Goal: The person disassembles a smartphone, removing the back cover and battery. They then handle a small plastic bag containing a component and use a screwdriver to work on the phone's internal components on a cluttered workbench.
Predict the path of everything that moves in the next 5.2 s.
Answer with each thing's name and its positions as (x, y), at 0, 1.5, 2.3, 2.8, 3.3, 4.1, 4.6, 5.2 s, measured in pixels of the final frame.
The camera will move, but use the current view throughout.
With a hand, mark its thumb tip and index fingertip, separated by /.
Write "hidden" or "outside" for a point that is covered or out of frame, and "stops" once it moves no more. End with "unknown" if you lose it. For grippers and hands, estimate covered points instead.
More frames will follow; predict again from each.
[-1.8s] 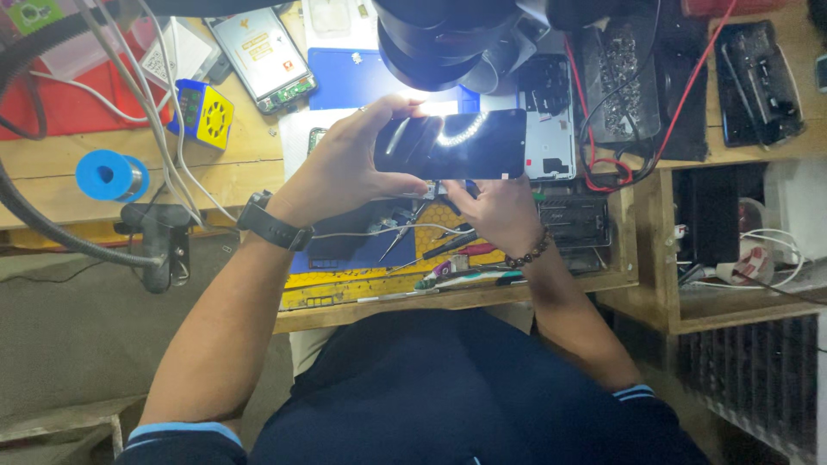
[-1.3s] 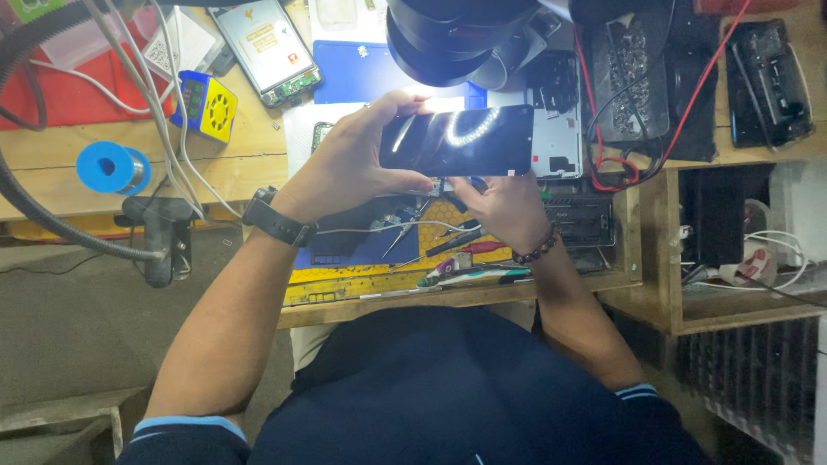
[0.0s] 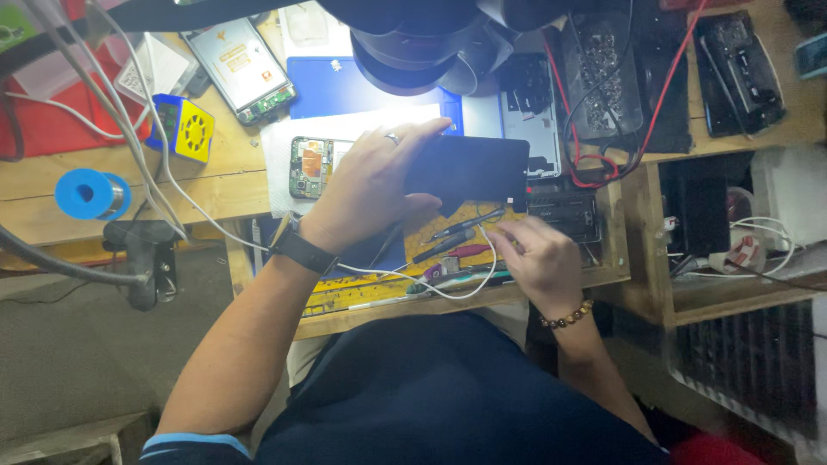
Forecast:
black phone display panel: (463, 171) (477, 165) (483, 164) (478, 159) stops
white charging cable: (394, 274) (375, 275) (382, 276) (358, 274) (361, 268) stops
phone motherboard with copper shield: (311, 167) (311, 167) (311, 167) hidden hidden (301, 154) stops
left hand: (436, 206)/(445, 120) (468, 205)/(481, 123) (458, 208)/(474, 122) (389, 215)/(370, 130) (378, 204)/(356, 171) (336, 202)/(309, 169) (335, 201)/(305, 157) (337, 199)/(305, 149)
right hand: (491, 234)/(498, 227) (504, 200)/(495, 199) (493, 202)/(484, 192) (452, 236)/(451, 239) (404, 235)/(406, 205) (356, 220)/(355, 176) (345, 213)/(343, 167) (347, 214)/(343, 169)

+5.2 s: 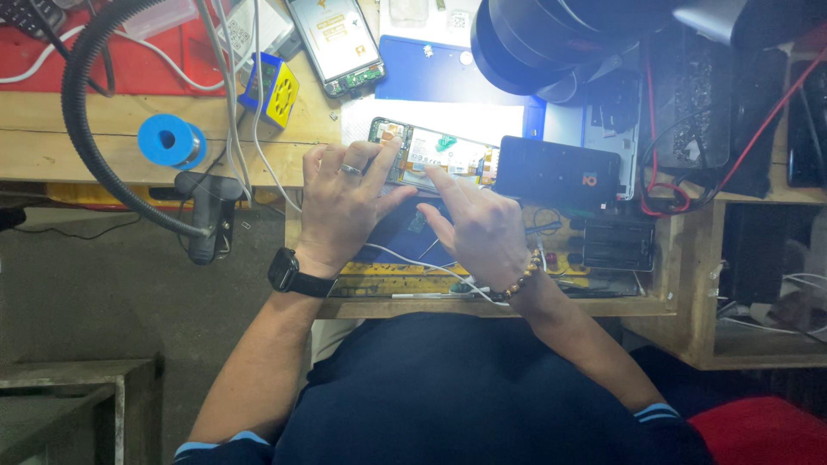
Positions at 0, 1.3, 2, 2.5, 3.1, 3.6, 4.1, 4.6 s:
black phone display panel: (558, 173) (558, 173) (557, 179) (554, 176) (548, 177) (513, 167) (472, 159) (450, 154)
opened smartphone body with battery: (434, 158) (434, 157) (433, 164) (433, 163) (430, 158) (429, 158) (401, 152) (385, 148)
left hand: (412, 193)/(396, 138) (411, 192)/(404, 145) (411, 193)/(401, 150) (414, 194)/(403, 151) (417, 193)/(403, 148) (415, 192)/(401, 150) (413, 191)/(400, 147) (402, 193)/(382, 150)
right hand: (422, 210)/(430, 165) (468, 216)/(483, 179) (531, 216)/(561, 150) (544, 213)/(565, 141) (531, 214)/(564, 133) (495, 213)/(525, 127) (458, 210)/(483, 118) (438, 201)/(455, 110)

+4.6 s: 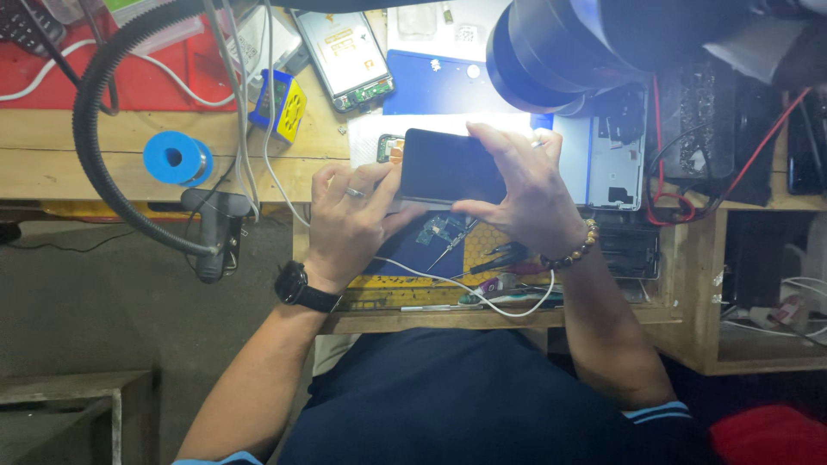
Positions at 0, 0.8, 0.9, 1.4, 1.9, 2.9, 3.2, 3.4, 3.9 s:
black phone display panel: (464, 168) (462, 159) (468, 158) (495, 158) (515, 168) (514, 166) (523, 165) stops
opened smartphone body with battery: (397, 161) (434, 168) stops
left hand: (418, 208)/(400, 167) (395, 209)/(384, 176) (386, 191)/(383, 170) (388, 171)/(398, 156) (401, 159)/(397, 168) (408, 158)/(398, 167) (403, 156)/(397, 160) (400, 160)/(400, 153) (409, 179)/(401, 176)
right hand: (454, 217)/(474, 128) (460, 208)/(476, 114) (466, 205)/(483, 114) (488, 206)/(510, 118) (504, 215)/(530, 130) (506, 210)/(531, 129) (513, 212)/(539, 129) stops

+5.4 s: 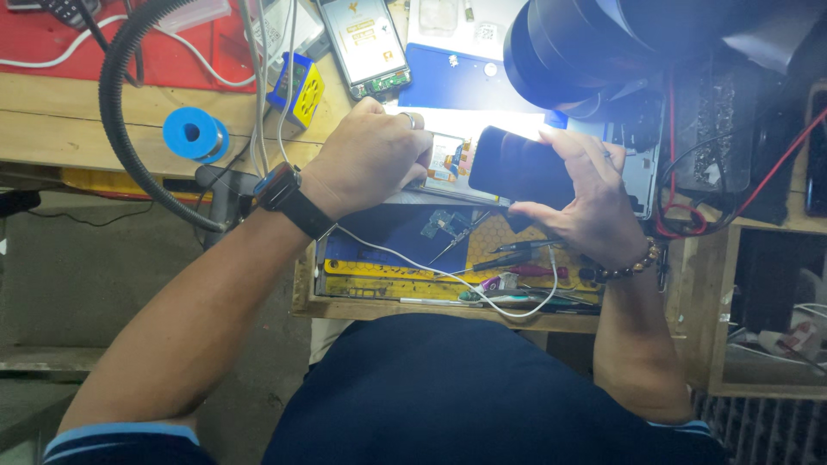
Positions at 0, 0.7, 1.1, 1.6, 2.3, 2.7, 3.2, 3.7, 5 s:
black phone display panel: (526, 168) (535, 196) (493, 215) (512, 230) (530, 239) (548, 248) (533, 248) (514, 247) (443, 196)
bubble wrap sleeve with handwriting: hidden hidden hidden hidden hidden hidden hidden outside (520, 265)
left hand: (424, 177)/(415, 168) (479, 248)/(459, 161) (460, 231)/(462, 192) (458, 216)/(475, 195) (491, 229)/(507, 200) (532, 272)/(543, 235) (520, 269)/(533, 238) (501, 267)/(512, 235) (426, 224)/(427, 196)
right hand: (512, 214)/(542, 134) (509, 241)/(562, 163) (465, 252)/(534, 187) (553, 262)/(534, 203) (557, 272)/(558, 240) (569, 290)/(572, 258) outside outside (563, 298)/(569, 275)

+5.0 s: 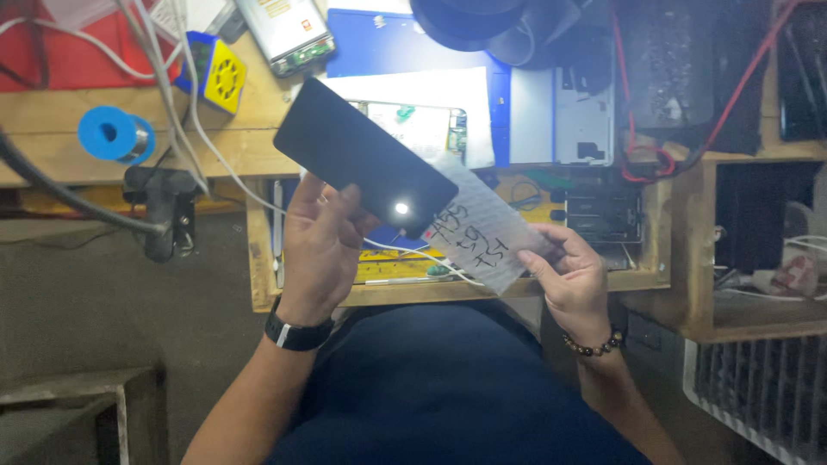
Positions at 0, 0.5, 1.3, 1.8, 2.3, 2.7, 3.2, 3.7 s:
black phone display panel: (366, 156) (402, 166) (436, 166) (457, 176) (499, 175) (549, 168) (477, 174) (401, 200)
bubble wrap sleeve with handwriting: (476, 226) (433, 260) (376, 245) (382, 244) (350, 247) (387, 244) (383, 238) (368, 226)
left hand: (352, 189)/(350, 159) (388, 197)/(386, 167) (381, 236)/(371, 211) (348, 244)/(298, 217) (325, 233)/(305, 230) (387, 253)/(359, 210) (391, 225)/(380, 194) (378, 207)/(363, 167)
right hand: (522, 254)/(526, 230) (471, 238)/(477, 209) (474, 200)/(470, 187) (490, 210)/(486, 195) (507, 195)/(506, 193) (587, 181)/(565, 177) (519, 170)/(512, 146) (431, 195)/(421, 165)

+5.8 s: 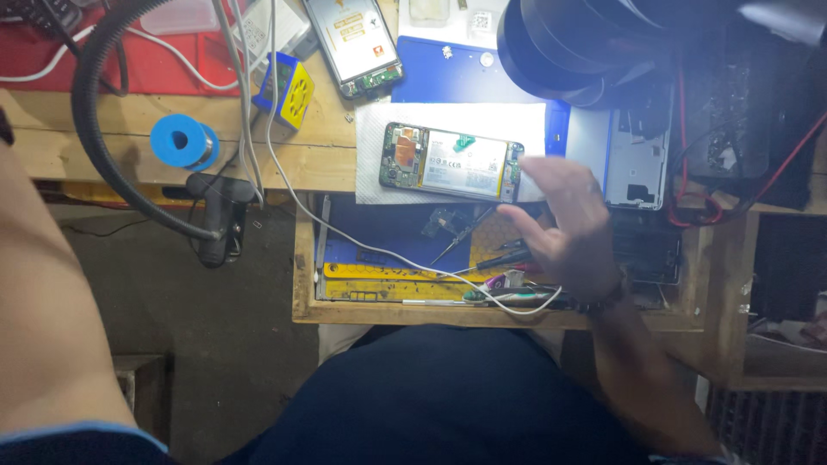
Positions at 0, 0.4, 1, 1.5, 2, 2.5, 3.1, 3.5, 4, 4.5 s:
phone motherboard with copper shield: (403, 154) (405, 154) (414, 147) (414, 145) (414, 142) (418, 143) stops
right hand: (501, 214)/(524, 168) (484, 216)/(505, 133) (465, 203)/(479, 138) (441, 131)/(444, 128) (445, 123)/(447, 123) (447, 120)/(449, 124) (451, 128)/(447, 121) stops

